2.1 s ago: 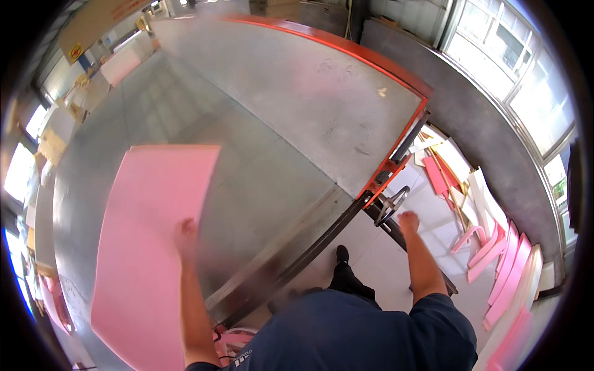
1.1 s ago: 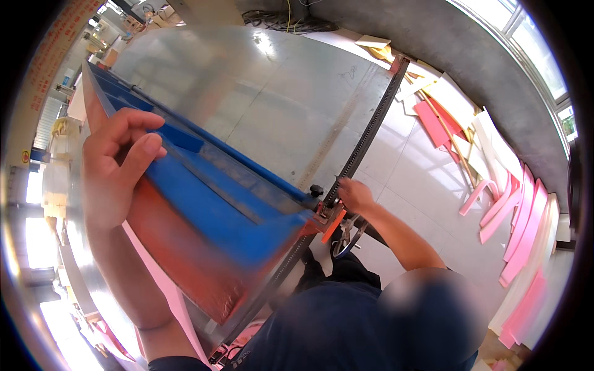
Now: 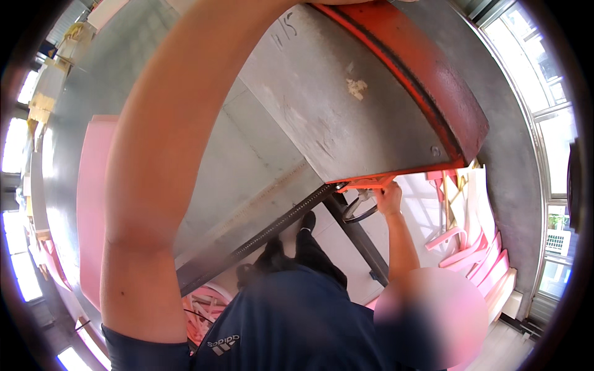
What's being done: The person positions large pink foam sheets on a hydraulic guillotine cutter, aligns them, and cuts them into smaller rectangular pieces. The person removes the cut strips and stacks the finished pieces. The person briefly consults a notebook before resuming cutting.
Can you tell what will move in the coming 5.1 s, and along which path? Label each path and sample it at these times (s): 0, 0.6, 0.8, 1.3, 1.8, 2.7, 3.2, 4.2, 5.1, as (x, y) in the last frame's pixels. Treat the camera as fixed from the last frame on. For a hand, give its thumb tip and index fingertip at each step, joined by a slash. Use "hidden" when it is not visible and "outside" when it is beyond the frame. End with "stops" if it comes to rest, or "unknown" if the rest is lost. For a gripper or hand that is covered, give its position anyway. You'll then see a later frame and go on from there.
large folded pink foam sheet: (95, 204) (95, 204) (95, 204) (95, 204) (95, 204) (89, 260) (59, 273) (106, 238) (130, 227)
metal guide fence with orange frame: (339, 93) (335, 81) (330, 77) (271, 69) (199, 22) (155, 117) stops
left hand: outside outside outside outside outside (123, 312)/(127, 312) (64, 317)/(64, 315) (97, 296)/(99, 291) unknown
right hand: (374, 185)/(379, 193) (374, 179)/(377, 186) (372, 179)/(376, 186) (357, 145)/(356, 148) (362, 153)/(361, 155) (140, 256)/(144, 258) (68, 232)/(71, 225) (157, 256)/(170, 254) (177, 246)/(188, 243)

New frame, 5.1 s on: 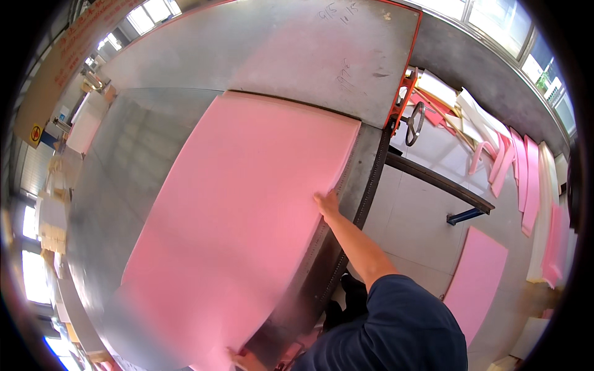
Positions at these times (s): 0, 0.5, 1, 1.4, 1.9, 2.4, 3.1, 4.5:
large folded pink foam sheet: (239, 218) (246, 213) (256, 215) (227, 230) (220, 253) (223, 271) (230, 265) (217, 262)
right hand: (314, 194)/(321, 190) (317, 191)/(327, 186) (319, 191)/(328, 187) (302, 199)/(310, 194) (302, 214)/(314, 211) (304, 214)/(310, 214) (310, 189)/(316, 187) (302, 183)/(311, 180)

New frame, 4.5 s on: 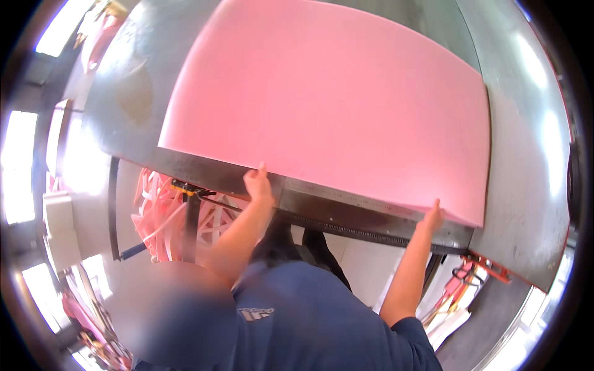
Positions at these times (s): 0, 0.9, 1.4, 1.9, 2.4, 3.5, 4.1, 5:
large folded pink foam sheet: (334, 102) (130, 95) (221, 109) (341, 131) (356, 130) (333, 145) (275, 90) (232, 92)
left hand: (263, 163)/(258, 169) (53, 58)/(59, 49) (130, 121)/(140, 116) (205, 155)/(207, 159) (204, 142)/(207, 145) (212, 169)/(216, 171) (179, 152)/(181, 152) (182, 132)/(172, 140)
right hand: (441, 198)/(439, 204) (460, 120)/(471, 82) (157, 156)/(164, 158) (318, 222)/(318, 227) (372, 206)/(366, 211) (385, 220)/(381, 223) (357, 159)/(355, 162) (334, 170)/(352, 162)

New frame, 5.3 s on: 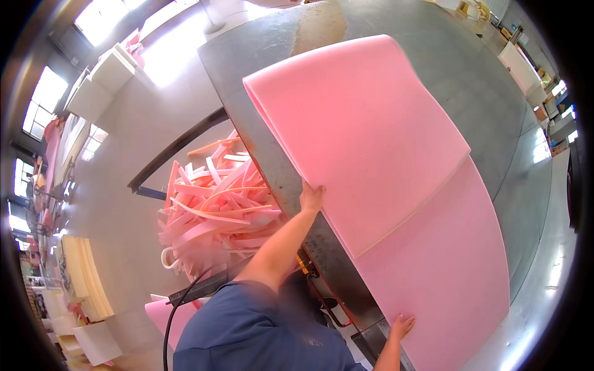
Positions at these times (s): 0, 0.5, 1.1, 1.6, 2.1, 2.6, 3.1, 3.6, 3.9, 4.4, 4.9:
large folded pink foam sheet: (394, 195) (453, 243) (475, 257) (476, 268) (475, 262) (479, 230) (477, 207) (481, 205) (482, 207) (481, 206) (486, 213)
sliding steel cutter table: (455, 83) (455, 83) (455, 83) (455, 83) (455, 83) (455, 83) (523, 165) (527, 168) (527, 168) (528, 168) (531, 179)
left hand: (326, 182)/(305, 172) (371, 217)/(364, 214) (432, 264)/(443, 255) (426, 255)/(435, 245) (430, 250)/(439, 238) (426, 236)/(433, 225) (439, 227)/(447, 215) (442, 219)/(450, 209) (442, 220)/(450, 210) unknown

